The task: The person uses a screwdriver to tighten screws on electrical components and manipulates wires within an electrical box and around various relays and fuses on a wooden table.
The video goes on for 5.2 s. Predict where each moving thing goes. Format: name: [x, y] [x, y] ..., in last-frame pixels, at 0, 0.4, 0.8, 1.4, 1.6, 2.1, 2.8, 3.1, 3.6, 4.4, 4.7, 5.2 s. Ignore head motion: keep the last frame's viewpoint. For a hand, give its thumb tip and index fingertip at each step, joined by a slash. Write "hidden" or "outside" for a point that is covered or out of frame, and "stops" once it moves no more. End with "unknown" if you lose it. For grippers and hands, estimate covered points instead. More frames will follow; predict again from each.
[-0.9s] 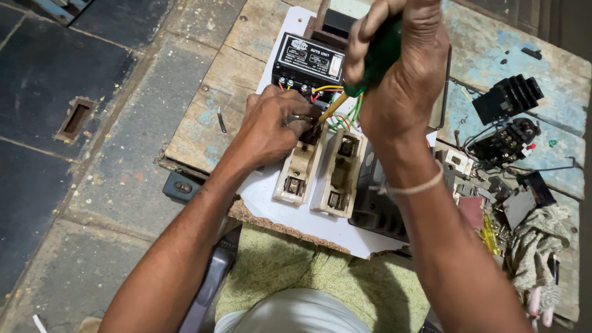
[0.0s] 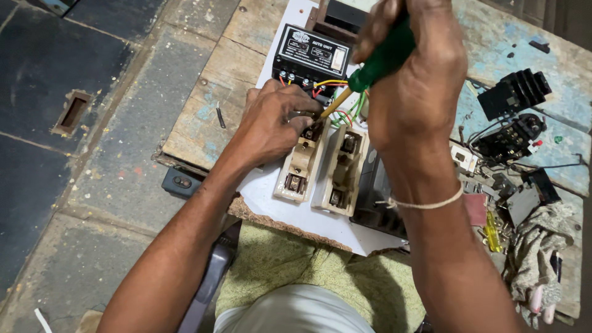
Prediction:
screwdriver with green handle and yellow shaft: [363, 78] [368, 83] [393, 82] [390, 78] [379, 85] [359, 92] [443, 70] hidden hidden [409, 108] [407, 103] [410, 102]
left hand: [308, 124]/[316, 114] [301, 123]/[317, 114] [299, 125]/[322, 122] [301, 126]/[323, 123] [300, 124]/[321, 122] [296, 124]/[317, 116] [310, 126]/[322, 112] [311, 126]/[311, 113] [315, 124]/[313, 120] [302, 119]/[308, 113] [302, 123]/[311, 116] [295, 132]/[311, 119]
right hand: [452, 4]/[391, 56] outside/[406, 55] [509, 5]/[451, 48] [496, 17]/[442, 49] [472, 29]/[418, 56] outside/[378, 58] outside/[458, 44] [344, 104]/[337, 91] [330, 121]/[326, 110] [328, 112]/[327, 111] [337, 118]/[327, 112] [336, 119]/[329, 116]

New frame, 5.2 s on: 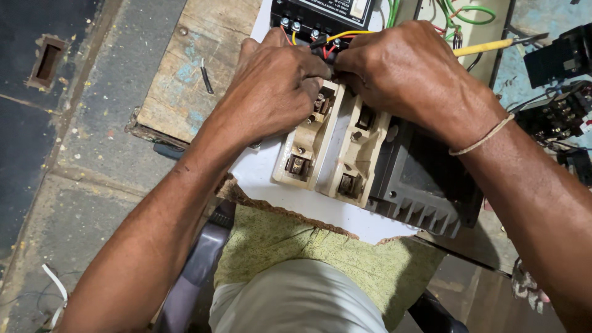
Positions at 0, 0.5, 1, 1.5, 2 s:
right hand: [355, 73]/[346, 69] [351, 72]/[341, 66] [356, 69]/[344, 72] [359, 80]/[338, 73] [358, 86]/[336, 72]

